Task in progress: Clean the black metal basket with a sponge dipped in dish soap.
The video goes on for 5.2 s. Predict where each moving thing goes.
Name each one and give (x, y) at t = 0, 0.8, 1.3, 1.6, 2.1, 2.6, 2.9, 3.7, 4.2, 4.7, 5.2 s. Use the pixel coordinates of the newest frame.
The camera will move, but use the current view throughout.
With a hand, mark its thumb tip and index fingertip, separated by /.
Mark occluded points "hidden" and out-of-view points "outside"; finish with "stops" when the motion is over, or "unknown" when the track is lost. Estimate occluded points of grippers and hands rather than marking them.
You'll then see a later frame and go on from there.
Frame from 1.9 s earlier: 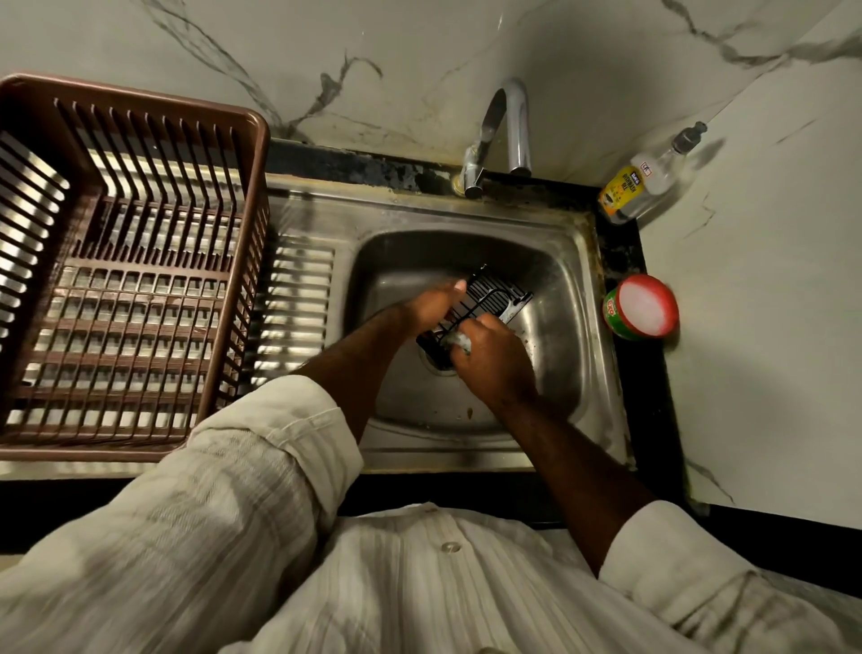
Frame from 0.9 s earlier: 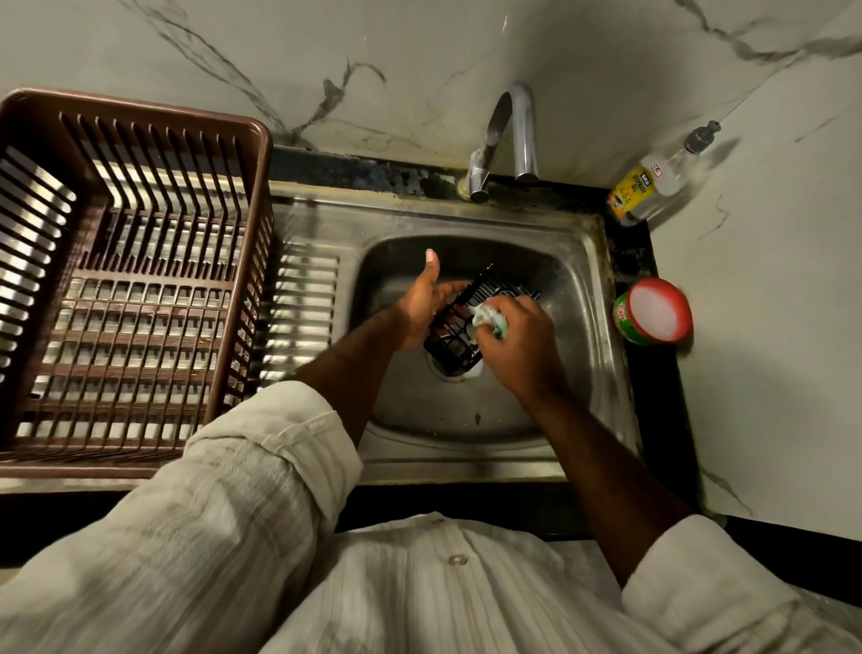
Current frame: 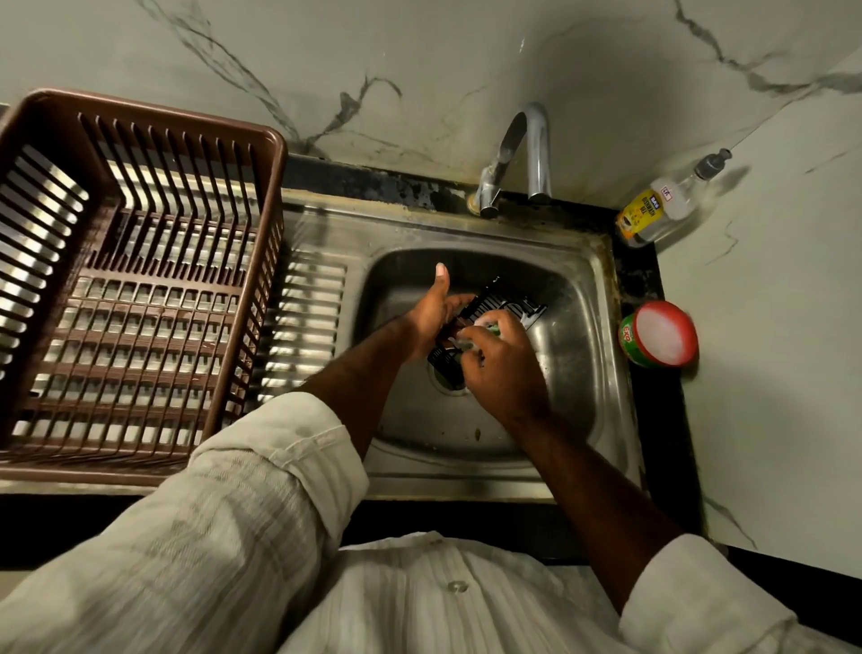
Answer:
soapy green sponge: (478, 337) (509, 346) (467, 328) (475, 320) (489, 305) (474, 304) (499, 293) (490, 305) (484, 292) (495, 283) (511, 293)
right hand: (474, 352)/(466, 337) (494, 352)/(502, 333) (463, 324)/(459, 315) (456, 326)/(455, 321) (494, 307)/(488, 287) (475, 307)/(470, 304) (488, 303)/(492, 289) (483, 315)/(486, 308) (483, 285)/(480, 293) (496, 278)/(492, 273) (503, 298)/(502, 290)

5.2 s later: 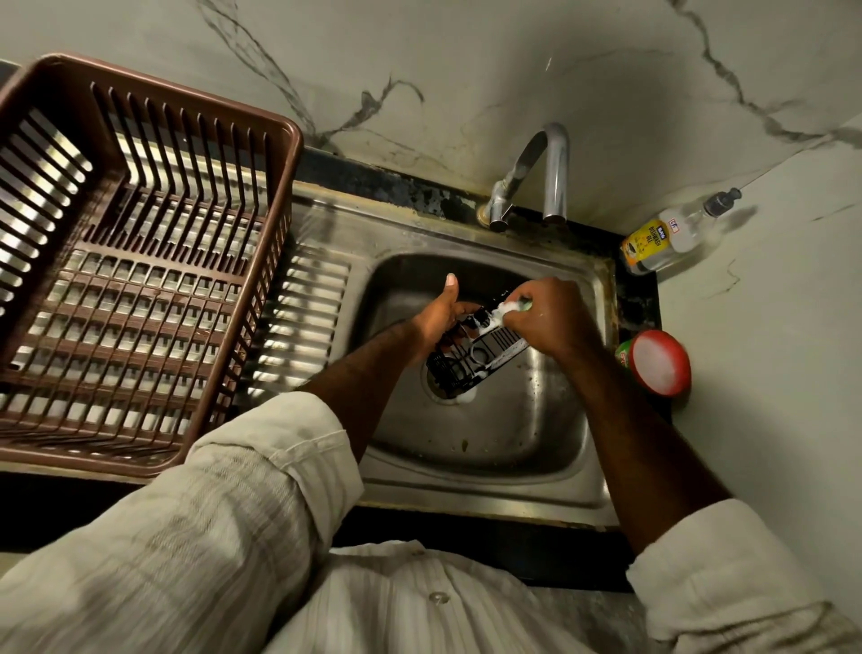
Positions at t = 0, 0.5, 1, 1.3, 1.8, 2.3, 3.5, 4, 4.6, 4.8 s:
soapy green sponge: (515, 309) (504, 312) (501, 311) (502, 307) (543, 307) (507, 328) (527, 347) (530, 335) (516, 335) (537, 346)
left hand: (452, 279)/(477, 313) (454, 276)/(481, 312) (481, 287)/(491, 317) (497, 388)/(472, 307) (484, 391)/(468, 313) (477, 400)/(466, 323) (472, 402)/(462, 328) stops
right hand: (506, 313)/(505, 305) (499, 309)/(499, 304) (495, 309)/(493, 298) (496, 304)/(496, 295) (540, 307)/(540, 297) (501, 335)/(501, 323) (516, 352)/(517, 347) (526, 343)/(526, 334) (513, 342)/(513, 331) (528, 351)/(532, 345)

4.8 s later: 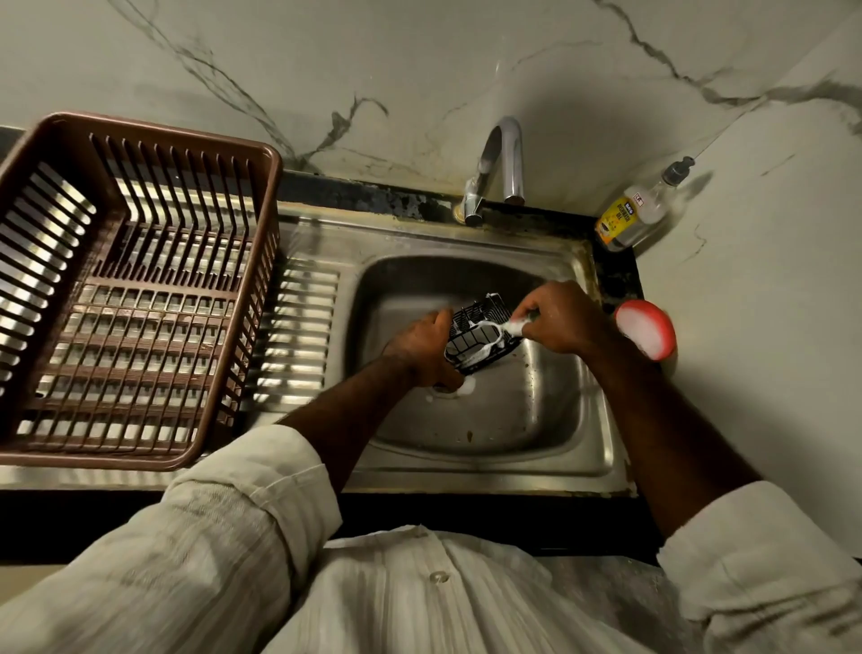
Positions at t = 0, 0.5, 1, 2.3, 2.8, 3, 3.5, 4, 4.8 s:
soapy green sponge: (519, 324) (503, 349) (508, 331) (450, 338) (521, 308) (519, 298) (478, 288) (479, 299) (515, 313)
left hand: (463, 387)/(449, 321) (497, 370)/(455, 317) (463, 310)/(462, 318) (450, 315)/(451, 309) (447, 316)/(447, 311) (448, 315)/(449, 310) (449, 316)/(453, 310) (453, 311)/(459, 311) (445, 315)/(454, 323)
right hand: (511, 328)/(514, 323) (499, 353)/(496, 336) (502, 333)/(501, 318) (449, 338)/(440, 328) (526, 316)/(524, 300) (514, 303)/(518, 292) (479, 286)/(475, 282) (481, 299)/(480, 288) (516, 319)/(524, 308)

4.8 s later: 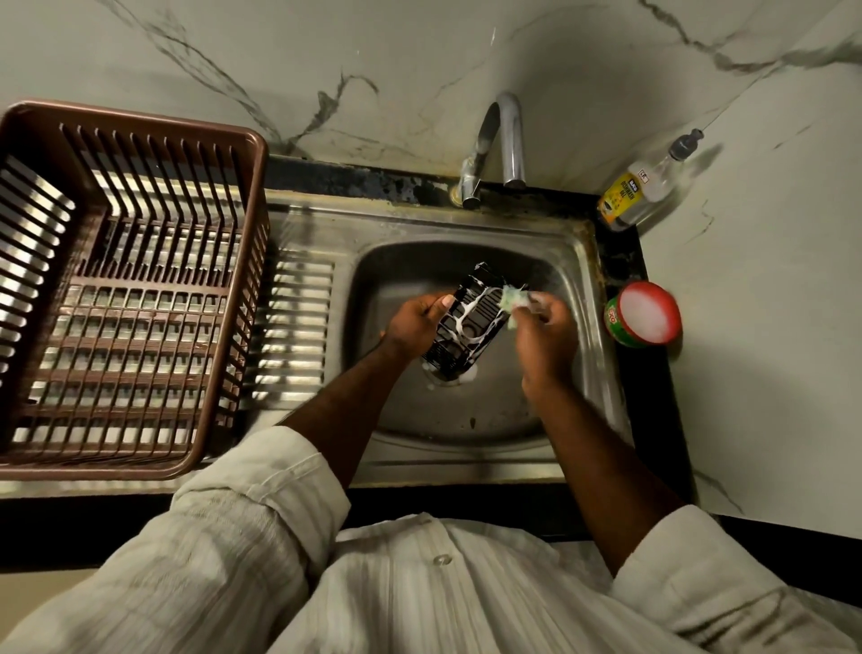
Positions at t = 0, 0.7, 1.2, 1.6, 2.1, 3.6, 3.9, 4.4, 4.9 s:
black metal wire basket: (470, 321) (449, 357) (455, 358) (447, 369) (456, 370) (469, 363) (472, 361) (464, 354) (458, 355)
soapy green sponge: (517, 301) (499, 352) (473, 385) (469, 394) (476, 352) (513, 353) (521, 347) (493, 363) (473, 358)
left hand: (444, 304)/(455, 311) (455, 367)/(434, 331) (456, 391)/(430, 351) (428, 358)/(420, 372) (445, 357)/(445, 358) (470, 408)/(459, 327) (476, 401)/(458, 329) (482, 386)/(455, 315) (458, 392)/(441, 325)
right hand: (519, 307)/(526, 295) (498, 344)/(495, 338) (472, 376)/(465, 368) (468, 391)/(464, 384) (481, 350)/(475, 337) (515, 362)/(514, 343) (520, 354)/(525, 335) (500, 372)/(490, 357) (492, 364)/(474, 350)

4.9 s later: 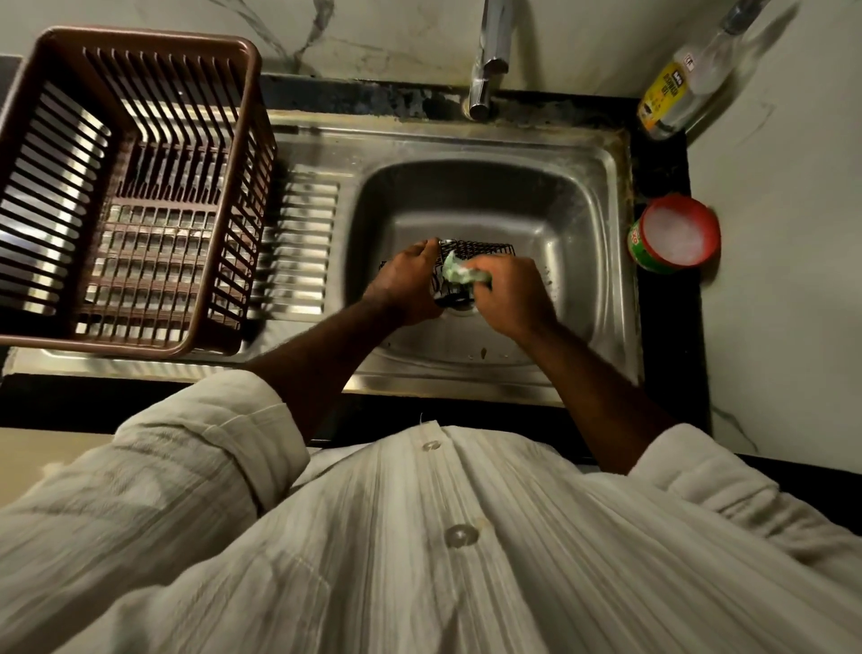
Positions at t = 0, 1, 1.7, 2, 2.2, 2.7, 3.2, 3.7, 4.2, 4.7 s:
soapy green sponge: (463, 272) (524, 280) (503, 288) (487, 294) (503, 286) (545, 272) (456, 236) (467, 254) (467, 268) (466, 266)
right hand: (482, 279)/(465, 265) (520, 277)/(519, 276) (496, 287)/(501, 280) (490, 299)/(487, 281) (503, 291)/(502, 280) (542, 270)/(546, 271) (461, 240)/(454, 220) (470, 261)/(466, 260) (465, 273)/(475, 283) (463, 271)/(466, 277)

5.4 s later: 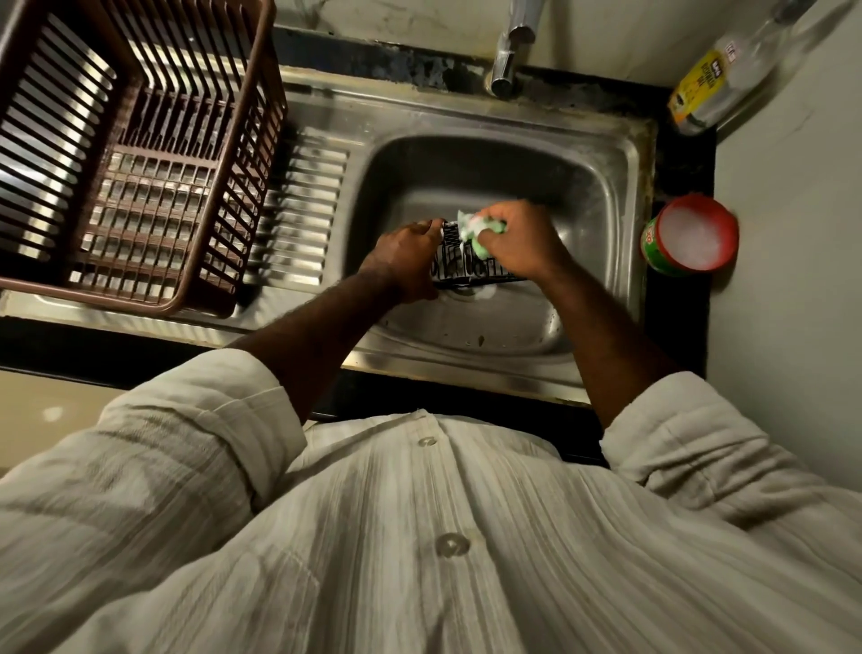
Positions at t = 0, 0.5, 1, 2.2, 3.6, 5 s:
soapy green sponge: (480, 232) (476, 235) (473, 238) (483, 225) (488, 272) (474, 246)
left hand: (437, 294)/(443, 223) (436, 295)/(440, 224) (433, 291)/(439, 223) (435, 293)/(439, 223) (431, 288)/(437, 225) (411, 303)/(412, 228)
right hand: (479, 232)/(473, 225) (473, 232)/(469, 226) (479, 241)/(465, 230) (484, 226)/(482, 211) (487, 275)/(485, 275) (483, 245)/(471, 239)

